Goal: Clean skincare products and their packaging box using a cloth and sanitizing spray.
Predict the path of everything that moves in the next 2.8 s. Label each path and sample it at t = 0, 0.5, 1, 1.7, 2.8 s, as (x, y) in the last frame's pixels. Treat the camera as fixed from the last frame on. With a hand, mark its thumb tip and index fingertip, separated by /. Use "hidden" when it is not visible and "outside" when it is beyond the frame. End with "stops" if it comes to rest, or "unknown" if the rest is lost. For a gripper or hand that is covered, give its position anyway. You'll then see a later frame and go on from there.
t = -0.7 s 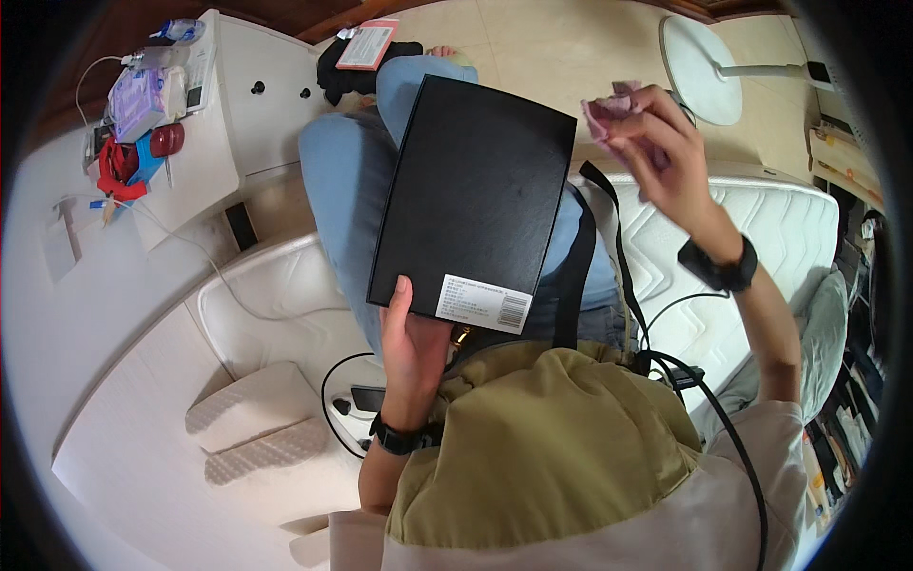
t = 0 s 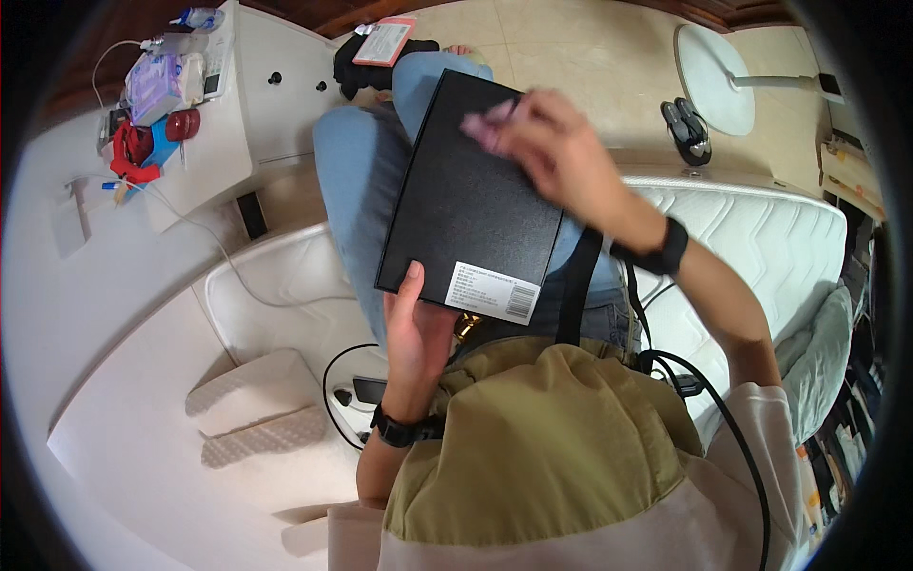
black Smart Key box: (475, 200) (486, 193) (483, 193) (384, 192) (410, 177)
pink cloth: (492, 127) (617, 129) (516, 90) outside (468, 73)
left hand: (404, 263)/(429, 234) (413, 258)/(435, 228) (423, 257)/(430, 221) (404, 297)/(376, 258) (321, 216)/(337, 205)
right hand: (512, 149)/(495, 139) (611, 93)/(604, 93) (507, 74)/(509, 71) outside (384, 99)/(416, 92)

